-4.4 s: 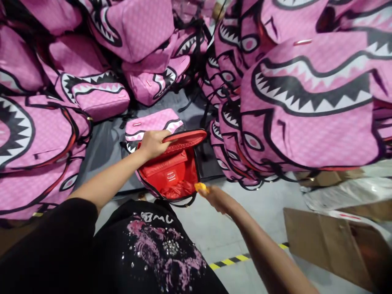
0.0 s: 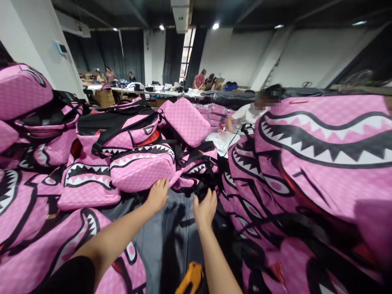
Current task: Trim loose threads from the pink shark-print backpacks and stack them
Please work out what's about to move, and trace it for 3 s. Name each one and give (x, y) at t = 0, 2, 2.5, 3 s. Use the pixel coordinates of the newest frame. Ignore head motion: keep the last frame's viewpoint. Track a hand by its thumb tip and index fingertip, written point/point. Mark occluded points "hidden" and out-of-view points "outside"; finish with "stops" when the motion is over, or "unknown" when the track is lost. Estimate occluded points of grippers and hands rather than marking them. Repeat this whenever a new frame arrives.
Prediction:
pink shark-print backpack: (143, 167) hidden (3, 224) (30, 259)

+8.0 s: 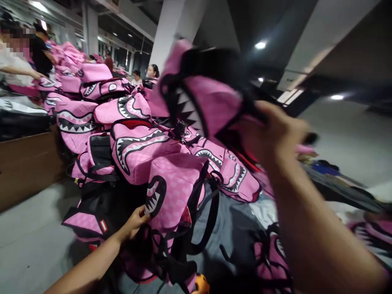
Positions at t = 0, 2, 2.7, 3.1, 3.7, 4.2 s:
yellow air blow gun: (200, 284) outside outside outside outside outside
pink shark-print backpack: (173, 189) (155, 175) stops
pink shark-print backpack: (205, 94) (174, 171) (174, 171) hidden hidden hidden
pink shark-print backpack: hidden hidden outside outside outside (176, 291)
right hand: (275, 121)/(280, 107) outside outside outside outside outside

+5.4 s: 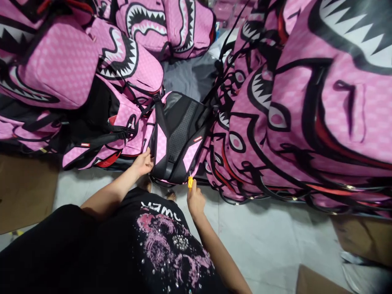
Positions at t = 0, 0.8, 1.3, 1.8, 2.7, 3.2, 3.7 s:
yellow air blow gun: (190, 183) (195, 192) (181, 208) (173, 193) (188, 204) (217, 226) (213, 179)
pink shark-print backpack: (179, 139) (181, 131) (182, 127) (182, 123) (181, 123) (191, 140) (178, 145)
right hand: (224, 189)/(228, 180) (226, 198)/(230, 192) (210, 224)/(212, 213) (201, 208)/(204, 202) (216, 217)/(217, 203) (246, 225)/(241, 212) (235, 169)/(237, 165)

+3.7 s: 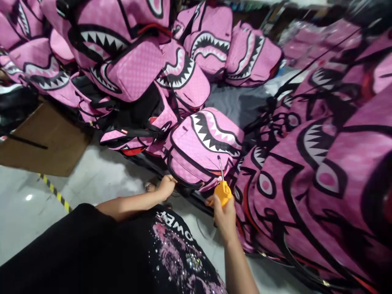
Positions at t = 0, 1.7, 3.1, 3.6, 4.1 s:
yellow air blow gun: (223, 194) (218, 194) hidden hidden (204, 178)
pink shark-print backpack: (202, 149) (207, 137) (214, 129) (216, 128) (211, 119)
left hand: (213, 178)/(210, 183) (203, 170)/(222, 152) (271, 140)/(261, 139) (280, 140)/(261, 142) (260, 142)/(246, 149)
right hand: (249, 194)/(252, 192) (246, 209)/(249, 208) unknown

